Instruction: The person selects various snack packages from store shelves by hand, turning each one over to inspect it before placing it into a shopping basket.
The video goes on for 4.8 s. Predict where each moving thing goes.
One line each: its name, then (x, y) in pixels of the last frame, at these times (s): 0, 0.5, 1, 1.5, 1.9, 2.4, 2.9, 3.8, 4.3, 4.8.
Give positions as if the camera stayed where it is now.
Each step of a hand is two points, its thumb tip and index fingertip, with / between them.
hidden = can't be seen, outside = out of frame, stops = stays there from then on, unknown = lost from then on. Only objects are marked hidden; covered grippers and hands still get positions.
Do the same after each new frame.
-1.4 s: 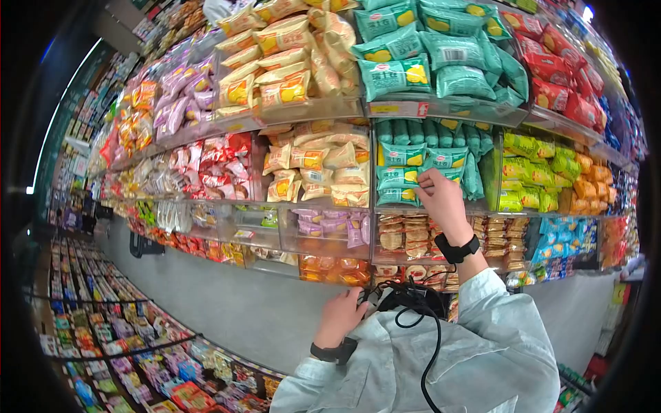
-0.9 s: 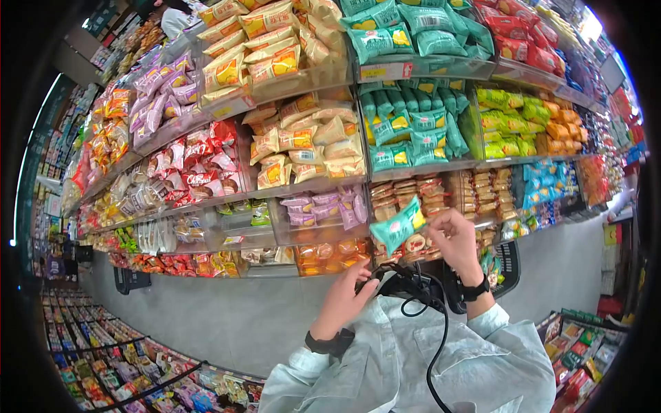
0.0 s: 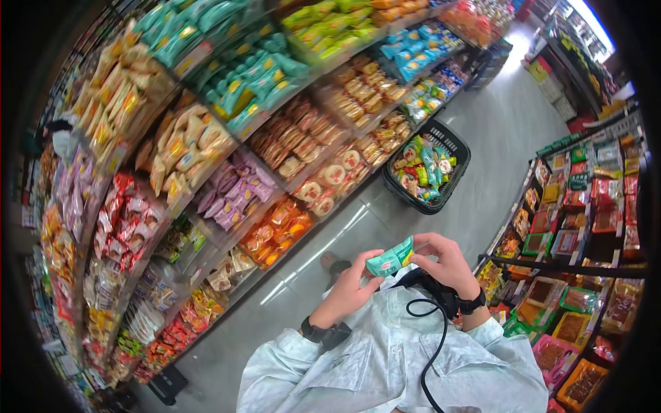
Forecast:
teal Swiss roll snack packet: (390, 258) (486, 236) (500, 182) hidden hidden hidden hidden hidden hidden hidden
left hand: (383, 281)/(380, 252) (490, 260)/(479, 237) (489, 193)/(479, 172) (465, 161)/(456, 155) (488, 210)/(475, 206) (492, 218)/(483, 210) (398, 278)/(388, 271) (306, 258)/(295, 259) (278, 218)/(272, 217) (268, 238)/(266, 224)
right hand: (412, 258)/(413, 242) (497, 228)/(496, 221) (517, 187)/(516, 184) (516, 152)/(514, 150) (509, 167)/(502, 160) (504, 192)/(497, 184) (454, 230)/(446, 218) (294, 190)/(284, 175) (301, 180)/(287, 179) (297, 196)/(296, 185)

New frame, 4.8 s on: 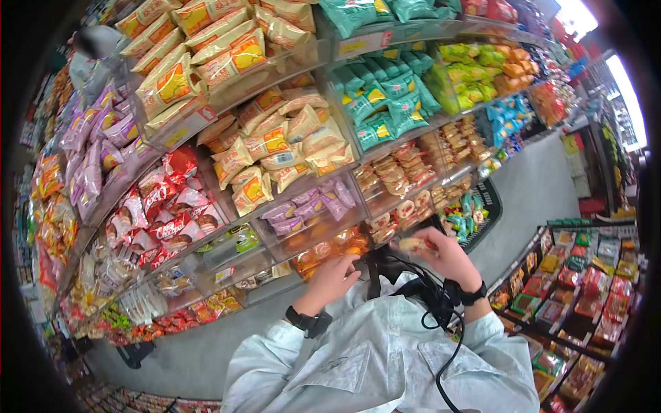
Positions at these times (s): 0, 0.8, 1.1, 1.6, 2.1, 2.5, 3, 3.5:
round white rice cracker packet with red print: (412, 245) (423, 309) (422, 304) (456, 282) (480, 226) (479, 217) stops
left hand: (358, 275)/(356, 258) (476, 336)/(483, 315) (492, 332)/(496, 317) (525, 289)/(528, 273) (529, 207)/(525, 200) (529, 236)/(526, 232) (523, 277)/(521, 272) (488, 298)/(483, 292)
right hand: (417, 252)/(417, 239) (491, 312)/(492, 306) (511, 315)/(513, 308) (537, 279)/(538, 275) (557, 247)/(558, 246) (554, 246)/(553, 243) (541, 254)/(540, 247) (514, 280)/(512, 272)

